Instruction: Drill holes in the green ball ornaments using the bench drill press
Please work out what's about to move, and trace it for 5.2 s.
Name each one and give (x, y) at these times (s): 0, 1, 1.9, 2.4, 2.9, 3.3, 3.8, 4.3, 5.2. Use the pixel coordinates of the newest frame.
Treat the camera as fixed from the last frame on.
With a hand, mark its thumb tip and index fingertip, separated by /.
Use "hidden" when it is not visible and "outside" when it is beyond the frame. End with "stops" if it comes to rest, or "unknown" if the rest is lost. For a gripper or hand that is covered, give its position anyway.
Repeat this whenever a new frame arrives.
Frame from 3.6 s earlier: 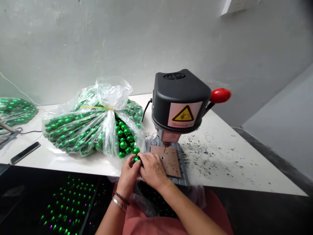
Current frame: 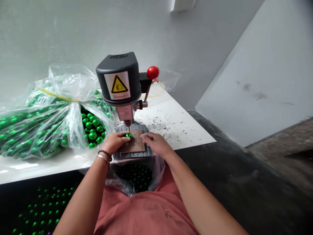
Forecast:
drill press lever with red knob: (153, 73) (153, 73) (153, 73) (153, 73) (153, 77) (160, 103) (158, 123) (156, 123) (157, 94)
shiny green ball ornament: (129, 136) (131, 136) (130, 135) (131, 136) (131, 137) (131, 137) (131, 137) (131, 135) (122, 146)
left hand: (130, 138)/(130, 133) (132, 139)/(132, 133) (133, 139)/(134, 133) (132, 140)/(133, 135) (133, 140)/(132, 134) (133, 140)/(133, 135) (133, 140)/(132, 135) (133, 140)/(133, 135) (126, 149)/(124, 141)
right hand: (143, 135)/(141, 136) (135, 135)/(133, 135) (133, 135)/(130, 132) (163, 58)/(158, 68) (143, 62)/(145, 78) (149, 94)/(154, 104) (150, 117)/(152, 121) (151, 117)/(152, 120) (150, 82)/(153, 93)

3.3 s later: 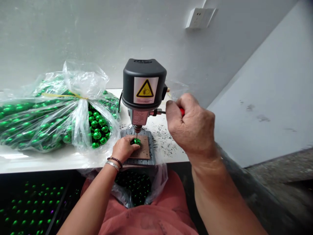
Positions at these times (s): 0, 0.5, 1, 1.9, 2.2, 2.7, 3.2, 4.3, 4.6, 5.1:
drill press lever with red knob: (181, 113) (174, 133) (172, 133) (181, 103) (184, 100) (185, 100) (186, 101) (186, 98) (184, 98) (179, 125)
shiny green ball ornament: (136, 142) (137, 142) (137, 141) (127, 151) (132, 144) (135, 142) (133, 143) (135, 140) stops
left hand: (138, 146)/(138, 141) (138, 146)/(138, 141) (138, 146)/(138, 140) (131, 154)/(129, 146) (132, 146)/(131, 141) (136, 144)/(137, 139) (136, 144)/(131, 138) (135, 141)/(135, 137) (138, 144)/(137, 138) (137, 145)/(135, 139)
right hand: (172, 103)/(174, 113) (167, 126)/(169, 131) (168, 126)/(169, 130) (179, 91)/(177, 102) (181, 91)/(178, 103) (181, 90)/(180, 103) (182, 91)/(182, 104) (183, 89)/(187, 101) (182, 88)/(183, 100) (171, 117)/(175, 124)

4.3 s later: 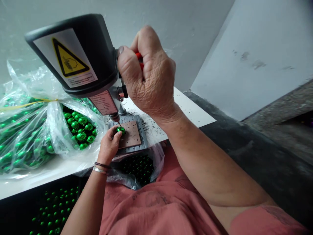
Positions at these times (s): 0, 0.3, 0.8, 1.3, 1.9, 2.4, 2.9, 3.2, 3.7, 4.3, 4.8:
drill press lever with red knob: (139, 61) (137, 61) (141, 101) (145, 115) (136, 67) (136, 66) (138, 69) (138, 72) (132, 42) (130, 36) (139, 70)
shiny green ball ornament: hidden hidden hidden hidden hidden hidden (95, 137) (95, 134) (118, 132) (124, 131) (124, 131)
left hand: (121, 132)/(121, 127) (125, 134)/(124, 128) (126, 135)/(123, 129) (126, 135)/(123, 128) (123, 137)/(121, 133) (101, 144)/(100, 137) (96, 140)/(95, 132) (102, 136)/(94, 129) (120, 133)/(117, 125) (127, 134)/(124, 126) (127, 135)/(124, 126)
right hand: (123, 45)/(137, 64) (121, 45)/(134, 65) (130, 94)/(136, 102) (135, 110)/(136, 111) (121, 64)/(131, 78) (119, 54)/(129, 69) (120, 61)/(129, 71) (121, 63)/(129, 75) (118, 36)/(130, 50) (117, 25)/(130, 40) (127, 61)/(134, 73)

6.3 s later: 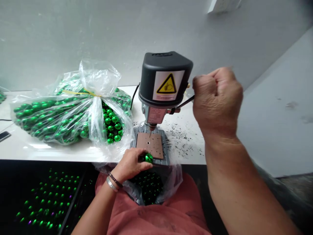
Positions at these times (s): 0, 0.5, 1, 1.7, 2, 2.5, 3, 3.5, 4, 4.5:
drill press lever with red knob: (211, 89) (212, 87) (218, 90) (217, 92) (218, 92) (217, 93) (217, 99) (201, 132) (191, 141) (215, 85)
shiny green ball ornament: hidden hidden (122, 131) (145, 140) (147, 140) (149, 140) (151, 140) (150, 140) (149, 140) (147, 155)
left hand: (153, 166)/(151, 157) (121, 141)/(119, 136) (127, 134)/(124, 128) (148, 144)/(145, 134) (149, 145)/(147, 135) (150, 142)/(147, 133) (153, 143)/(151, 137) (152, 144)/(152, 136) (151, 144)/(151, 137) (149, 160)/(149, 154)
right hand: (203, 74)/(203, 87) (201, 77)/(206, 88) (205, 80)/(211, 91) (203, 82)/(215, 95) (203, 83)/(215, 95) (204, 83)/(217, 95) (206, 89)/(210, 100) (191, 125)/(195, 128) (181, 135)/(186, 136) (203, 77)/(211, 89)

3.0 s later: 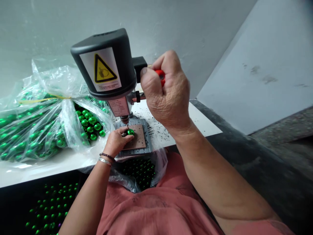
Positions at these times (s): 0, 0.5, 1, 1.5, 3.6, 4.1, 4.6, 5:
drill press lever with red knob: (159, 78) (158, 116) (155, 126) (156, 63) (159, 113) (158, 121) (160, 118) (158, 64)
shiny green ball ornament: (131, 133) (130, 133) (130, 133) (126, 149) hidden hidden hidden hidden
shiny green ball ornament: hidden hidden hidden hidden (130, 133) (130, 133) (131, 133) (132, 163)
left hand: (132, 135)/(131, 129) (132, 136)/(132, 128) (132, 136)/(131, 130) (129, 153)/(130, 147) (132, 136)/(130, 128) (131, 136)/(130, 129) (132, 136)/(131, 131) (132, 170)/(134, 160)
right hand: (145, 69)/(154, 81) (149, 110)/(151, 113) (147, 122)/(149, 122) (144, 55)/(153, 68) (149, 104)/(152, 109) (148, 117)/(150, 116) (148, 111)/(150, 112) (142, 58)/(149, 72)

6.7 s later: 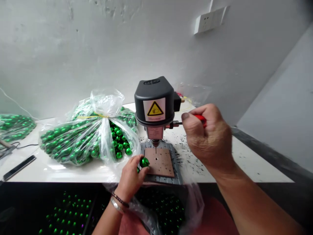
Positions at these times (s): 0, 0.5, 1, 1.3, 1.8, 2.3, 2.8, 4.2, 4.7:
drill press lever with red knob: (200, 121) (202, 122) (202, 123) (203, 124) (202, 126) (204, 127) (204, 127) (199, 148) (202, 106)
shiny green ball ornament: (144, 163) (141, 164) (143, 158) (148, 157) (155, 156) (158, 156) (157, 156) (157, 158) (160, 183)
left hand: (147, 167)/(145, 158) (141, 168)/(141, 158) (144, 160)/(143, 153) (152, 162)/(148, 153) (158, 161)/(155, 150) (159, 159)/(156, 151) (159, 159)/(156, 152) (159, 161)/(158, 155) (159, 187)/(158, 173)
right hand: (184, 114)/(189, 119) (187, 116)/(191, 122) (190, 116)/(193, 123) (191, 117)/(195, 125) (190, 117)/(196, 125) (191, 119)/(197, 127) (189, 120)/(199, 128) (186, 138)/(189, 141) (186, 101)/(196, 111)

